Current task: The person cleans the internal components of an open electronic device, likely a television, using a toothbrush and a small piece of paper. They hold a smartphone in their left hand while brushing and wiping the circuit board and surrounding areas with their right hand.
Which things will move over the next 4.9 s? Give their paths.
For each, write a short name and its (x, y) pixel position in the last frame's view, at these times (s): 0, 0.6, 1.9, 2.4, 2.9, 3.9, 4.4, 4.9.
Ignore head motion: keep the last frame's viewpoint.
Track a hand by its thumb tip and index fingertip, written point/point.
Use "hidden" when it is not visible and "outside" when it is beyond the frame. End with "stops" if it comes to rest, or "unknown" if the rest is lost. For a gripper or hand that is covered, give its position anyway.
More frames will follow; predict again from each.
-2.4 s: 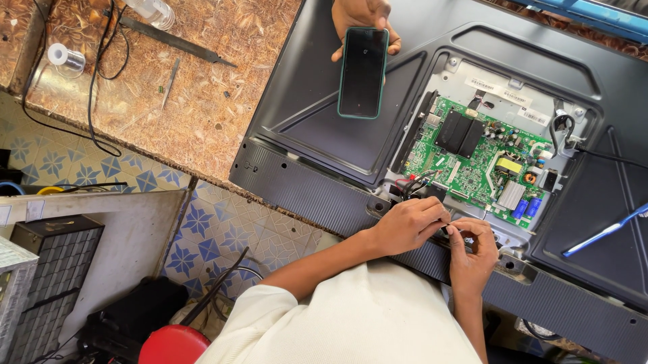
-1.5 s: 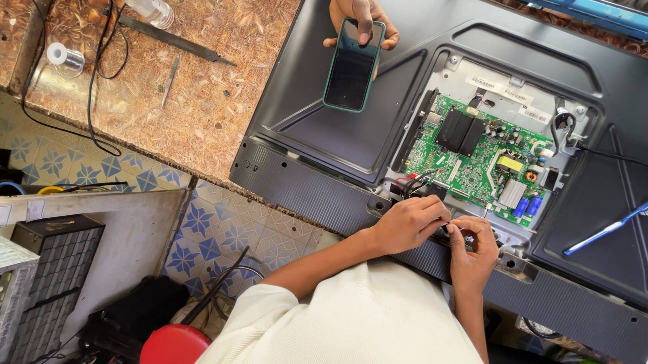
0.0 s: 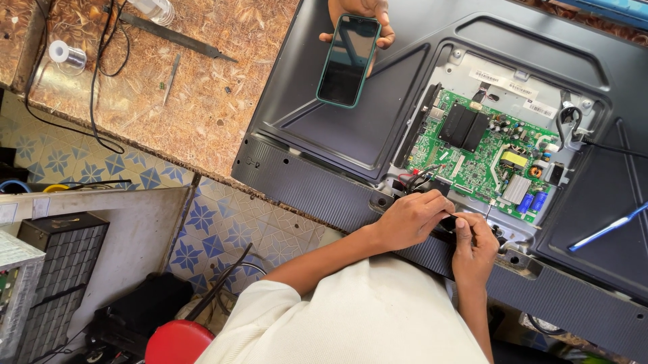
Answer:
smartphone in green case: (348, 61) (348, 61) (344, 68) (367, 70) (356, 67) (358, 78) (354, 78) (352, 77)
black flat ribbon cable: (450, 222) (448, 219) (446, 215) (434, 211) stops
left hand: (445, 213)/(447, 214) (445, 209)/(446, 209) (319, 70)/(327, 82) (349, 51)/(381, 70) (331, 55)/(384, 59) (332, 59)/(394, 70) (324, 59)/(382, 69) (321, 59)/(375, 68)
right hand: (463, 216)/(452, 217) (457, 214)/(453, 212) (455, 215)/(451, 209) (440, 215)/(436, 210) (442, 210)/(439, 206) stops

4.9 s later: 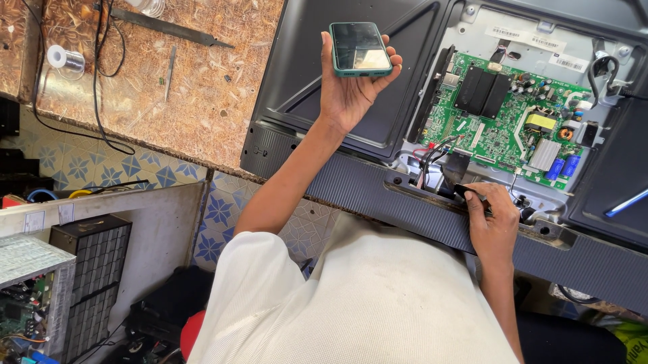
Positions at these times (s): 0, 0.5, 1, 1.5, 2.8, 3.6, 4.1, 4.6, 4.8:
smartphone in green case: (360, 50) (360, 49) (362, 48) (365, 43) (359, 36) stops
black flat ribbon cable: (461, 191) (463, 191) (470, 191) (474, 183) (477, 168) stops
left hand: (323, 35)/(384, 38) (324, 34)/(383, 39) (326, 35)/(385, 39) (331, 33)/(390, 34) (327, 23)/(384, 26) (325, 19)/(381, 23) stops
right hand: (468, 191)/(466, 188) (470, 190)/(468, 187) (480, 188)/(477, 197) (488, 179)/(483, 200) (489, 174)/(487, 165) (488, 172)/(486, 162) (487, 171)/(487, 161) stops

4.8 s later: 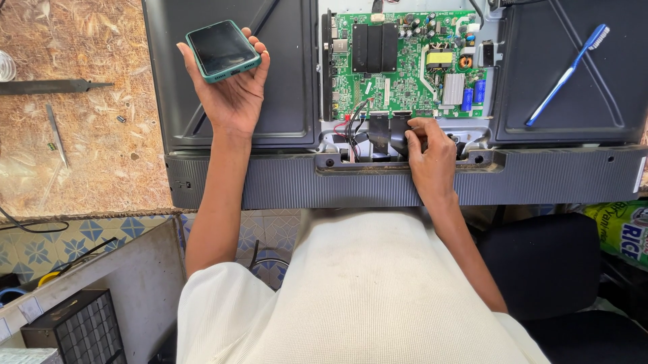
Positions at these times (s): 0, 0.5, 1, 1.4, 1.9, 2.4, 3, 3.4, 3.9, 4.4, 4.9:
left hand: (180, 49)/(243, 32) (178, 50)/(240, 33) (179, 50)/(240, 34) (180, 50)/(240, 34) (180, 50)/(239, 34) (180, 51)/(238, 37) (174, 52)/(233, 37) (176, 53)/(235, 36) (181, 51)/(241, 39) (188, 48)/(248, 43) (202, 49)/(248, 47)
right hand: (409, 133)/(410, 124) (392, 146)/(403, 124) (394, 146)/(404, 121) (402, 140)/(404, 120) (408, 133)/(412, 114) (405, 134)/(403, 130) (388, 149)/(406, 128) (393, 145)/(402, 127) stops

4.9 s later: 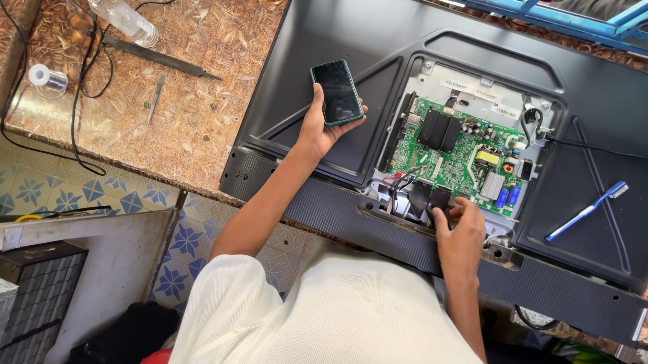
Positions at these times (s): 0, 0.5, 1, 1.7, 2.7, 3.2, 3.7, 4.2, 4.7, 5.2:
smartphone in green case: (337, 92) (337, 91) (339, 91) (339, 92) (340, 92) (347, 87) (349, 88) (354, 95) stops
left hand: (315, 82)/(347, 94) (316, 78)/(341, 94) (318, 78)/(342, 94) (318, 79)/(342, 94) (328, 82)/(346, 98) (349, 91)/(346, 97) (337, 106)/(336, 103) (338, 110)/(335, 112) (340, 110)/(336, 115) (342, 114)/(336, 119)
right hand: (435, 212)/(454, 201) (445, 205)/(446, 206) (444, 207)/(455, 199) (431, 215)/(446, 195) (432, 214)/(444, 198) (431, 213)/(444, 196) (429, 213)/(444, 195) (430, 213)/(447, 197) (439, 208)/(449, 197) (452, 204)/(455, 202)

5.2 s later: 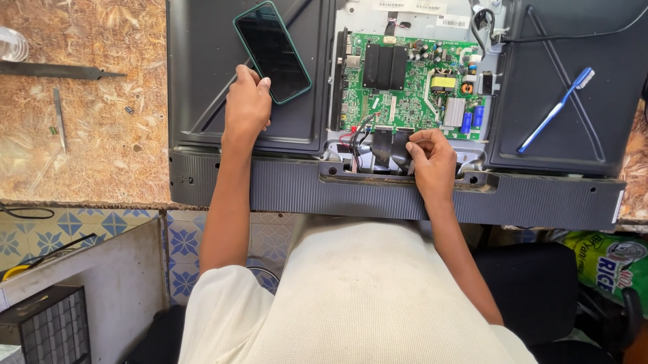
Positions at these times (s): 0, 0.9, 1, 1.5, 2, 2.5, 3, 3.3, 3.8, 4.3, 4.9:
left hand: (263, 79)/(259, 86) (387, 128)/(399, 123) (383, 130)/(398, 125) (389, 158)/(390, 131) (387, 133)/(395, 122) (376, 130)/(398, 122) (375, 133)/(397, 129) (375, 135)/(398, 128) (382, 138)/(396, 127) (366, 114)/(392, 113) (366, 118)/(389, 117)

